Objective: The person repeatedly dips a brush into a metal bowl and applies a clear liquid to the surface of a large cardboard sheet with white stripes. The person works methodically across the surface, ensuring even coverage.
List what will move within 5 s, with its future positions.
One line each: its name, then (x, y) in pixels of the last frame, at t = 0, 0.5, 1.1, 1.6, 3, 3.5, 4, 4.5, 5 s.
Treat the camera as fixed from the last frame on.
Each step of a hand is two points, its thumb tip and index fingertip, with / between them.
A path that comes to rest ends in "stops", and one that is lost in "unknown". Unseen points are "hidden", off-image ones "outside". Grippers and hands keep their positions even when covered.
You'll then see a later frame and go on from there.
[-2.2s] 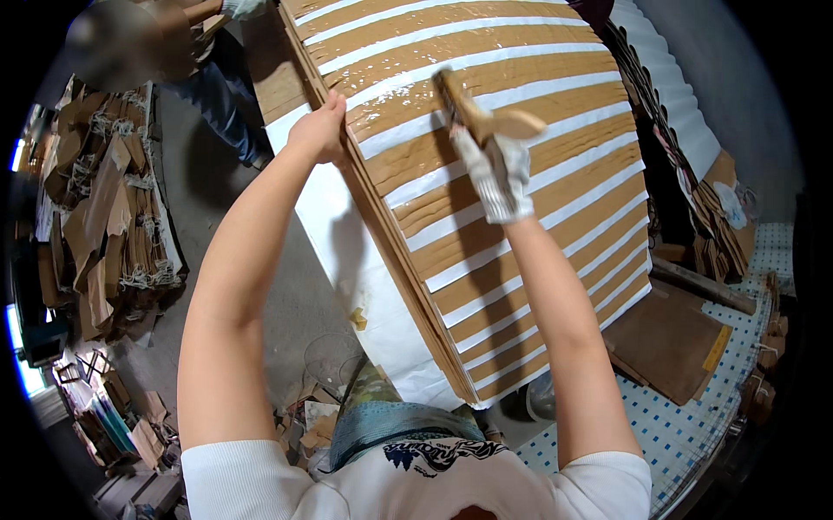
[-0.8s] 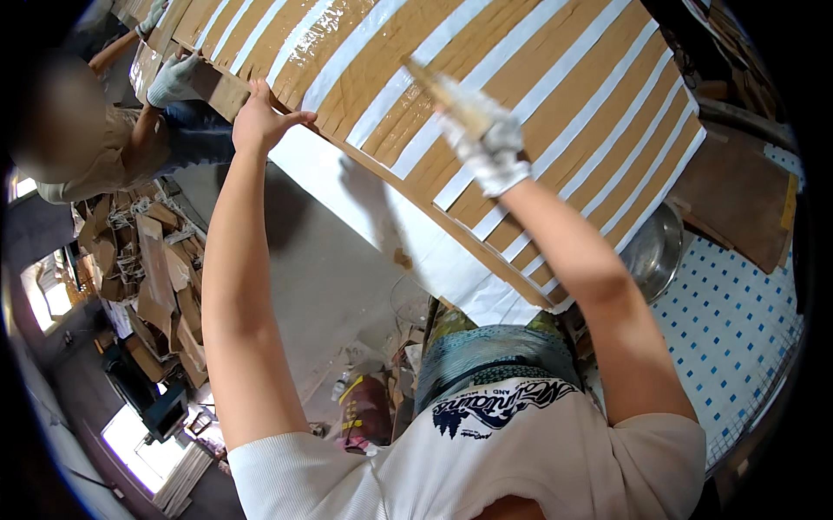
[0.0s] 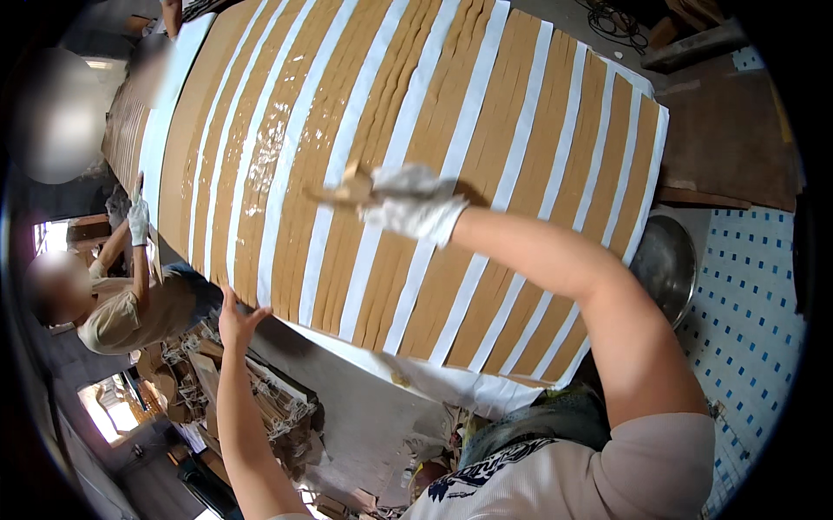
wooden-handled brush: (344, 192) (414, 49) (470, 5) outside outside (347, 59) (373, 102) (290, 145) (357, 221)
left hand: (268, 311)/(234, 281) (264, 321)/(226, 289) (265, 324)/(226, 288) (270, 323)/(231, 287) (283, 322)/(233, 292) (279, 318)/(231, 288) (284, 312)/(234, 285) (285, 307)/(233, 281) (283, 296)/(231, 281)
right hand: (373, 187)/(377, 185) (427, 58)/(443, 48) (471, 17)/(486, 11) outside/(512, 1) outside (335, 57)/(328, 61) (372, 77)/(362, 91) (293, 139)/(273, 142) (355, 218)/(342, 217)

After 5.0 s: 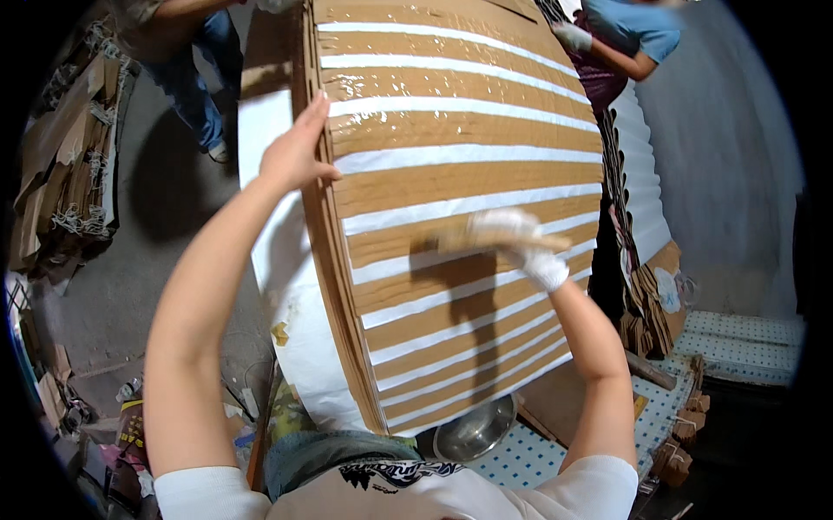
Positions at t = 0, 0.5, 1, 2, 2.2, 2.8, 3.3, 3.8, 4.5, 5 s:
wooden-handled brush: (484, 242) (434, 176) (436, 92) (413, 373) (437, 336) (467, 429) (449, 411) (443, 442) (506, 336) (567, 259)
left hand: (328, 171)/(326, 96) (314, 170)/(331, 130) (278, 234)/(287, 195) (345, 280)/(348, 247) (346, 283)/(347, 245) (331, 290)/(321, 238) (309, 273)/(305, 215) (319, 277)/(309, 218) (339, 307)/(331, 242) (324, 306)/(319, 248)
right hand: (486, 240)/(480, 227) (441, 176)/(422, 160) (436, 106)/(435, 88) (422, 363)/(415, 357) (438, 338)/(433, 325) (467, 433)/(458, 430) (447, 409)/(438, 417) (456, 440)/(450, 440) (499, 343)/(500, 325) (561, 269)/(555, 262)

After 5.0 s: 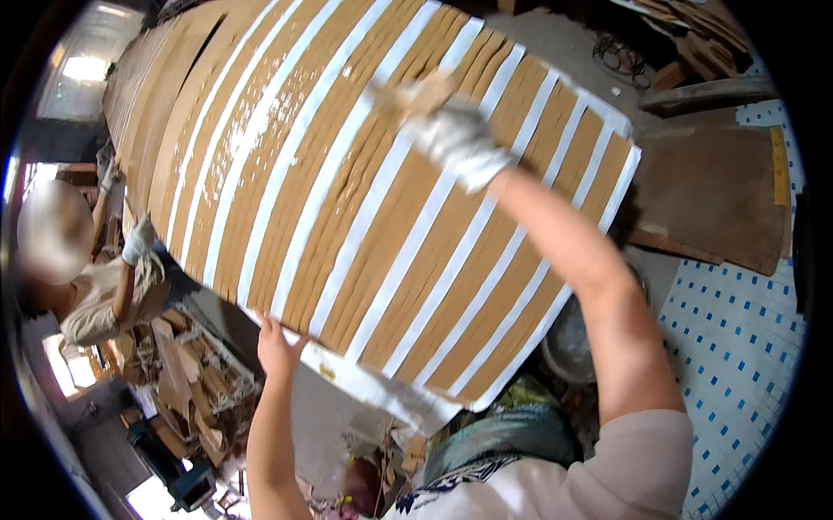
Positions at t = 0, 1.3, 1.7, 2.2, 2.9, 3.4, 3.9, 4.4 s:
wooden-handled brush: (409, 99) (338, 337) (400, 224) (330, 314) (378, 341) (518, 77) (484, 69) (471, 28)
left hand: (311, 340)/(268, 313) (307, 340)/(265, 313) (319, 331)/(271, 305) (283, 325)/(274, 292) (317, 333)/(266, 304) (306, 342)/(260, 315) (307, 351)/(259, 320) (309, 344)/(263, 314)
right hand: (404, 121)/(412, 115) (342, 328)/(336, 316) (408, 237)/(402, 208) (344, 315)/(332, 299) (381, 348)/(369, 332) (516, 90)/(536, 93) (484, 82)/(504, 83) (465, 45)/(485, 51)

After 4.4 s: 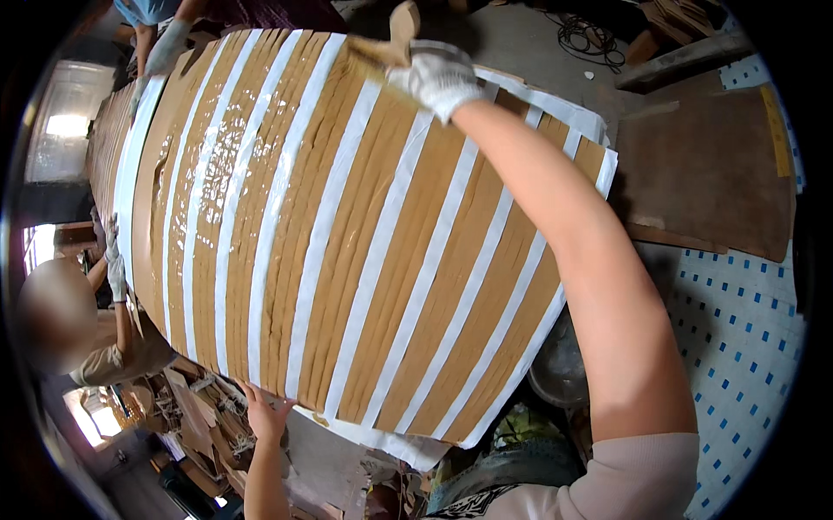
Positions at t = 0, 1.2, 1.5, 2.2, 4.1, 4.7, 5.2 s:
wooden-handled brush: (385, 55) (487, 81) (343, 47) (486, 134) (263, 283) (230, 315) (334, 400)
left hand: (296, 402)/(249, 379) (300, 406)/(252, 382) (301, 407)/(252, 385) (303, 403)/(252, 379) (305, 391)/(253, 370) (272, 387)/(253, 359) (266, 381)/(255, 358)
right hand: (380, 78)/(409, 76) (479, 102)/(516, 90) (335, 62)/(319, 37) (486, 151)/(474, 145) (267, 292)/(254, 280) (235, 322)/(232, 311) (332, 394)/(322, 395)

